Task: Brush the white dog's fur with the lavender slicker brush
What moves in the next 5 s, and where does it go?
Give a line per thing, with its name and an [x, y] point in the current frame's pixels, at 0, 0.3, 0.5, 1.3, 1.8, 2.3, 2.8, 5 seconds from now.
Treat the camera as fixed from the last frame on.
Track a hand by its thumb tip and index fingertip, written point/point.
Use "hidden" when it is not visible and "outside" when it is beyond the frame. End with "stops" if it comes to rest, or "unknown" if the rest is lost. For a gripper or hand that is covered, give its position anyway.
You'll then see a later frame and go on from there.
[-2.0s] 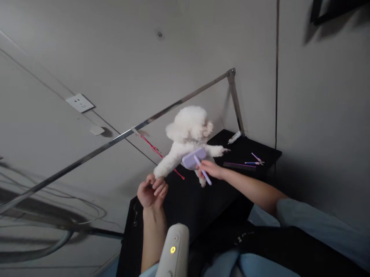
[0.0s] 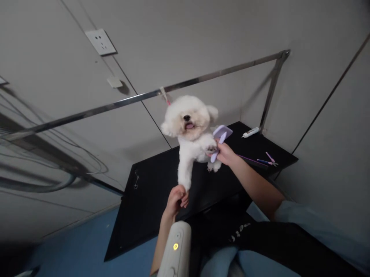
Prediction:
lavender slicker brush: [221, 137] [217, 140] [218, 137] [223, 181] [210, 182] [209, 189] [206, 198] [192, 183]
fluffy white dog: [193, 138] [193, 138] [194, 127] [177, 143] [181, 161] [180, 166] [175, 174] [174, 172]
left hand: [183, 194]/[181, 197] [205, 190]/[206, 188] [212, 187]/[221, 180] [205, 177]/[205, 181] [208, 194]/[207, 195] [209, 200]/[206, 205] [206, 213]/[203, 217] [198, 238]/[201, 250]
right hand: [210, 142]/[209, 143] [204, 148]/[204, 148] [204, 151]/[205, 148] [225, 188]/[223, 181] [211, 180]/[212, 180] [211, 182]/[213, 181] [207, 187]/[209, 185] [188, 195]/[189, 195]

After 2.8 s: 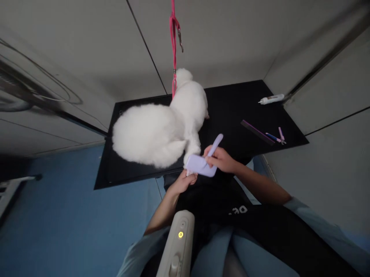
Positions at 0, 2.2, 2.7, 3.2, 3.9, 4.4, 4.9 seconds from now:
lavender slicker brush: [204, 163] [190, 144] [197, 160] [198, 158] [207, 172] [194, 199] [180, 205]
fluffy white dog: [169, 127] [168, 125] [166, 119] [181, 122] [176, 128] hidden hidden
left hand: [199, 175]/[194, 178] [187, 196]/[187, 202] [194, 189]/[194, 194] [199, 187]/[197, 188] [197, 193]/[193, 199] unknown
right hand: [208, 153]/[210, 150] [184, 156]/[184, 157] [189, 168]/[192, 167] [190, 162]/[195, 162] [207, 162]/[208, 161] [189, 188]/[191, 185] [180, 201]/[181, 195]

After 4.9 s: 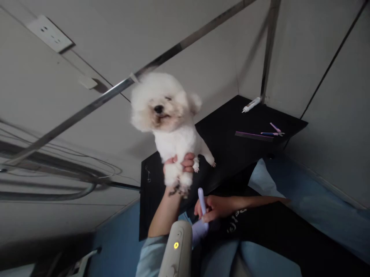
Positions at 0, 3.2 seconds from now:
lavender slicker brush: [201, 223] [242, 176]
right hand: [200, 219]/[200, 215] [242, 168]/[247, 170]

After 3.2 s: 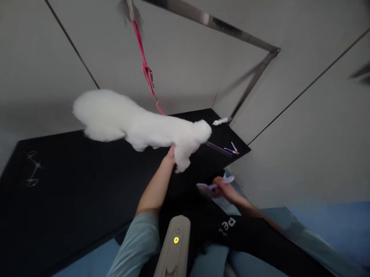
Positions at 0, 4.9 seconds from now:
lavender slicker brush: [210, 188] [201, 173]
fluffy white dog: [145, 129] [176, 135]
left hand: [175, 141]/[183, 139] [248, 166]/[226, 151]
right hand: [214, 179]/[215, 182] [203, 171]/[202, 171]

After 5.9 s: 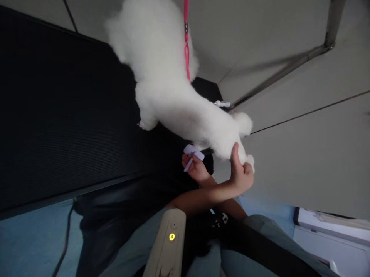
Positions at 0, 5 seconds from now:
lavender slicker brush: [193, 155] [135, 180]
fluffy white dog: [173, 96] [165, 93]
left hand: [248, 166]/[236, 143] [90, 118]/[118, 119]
right hand: [192, 153]/[192, 154] [137, 179]/[141, 185]

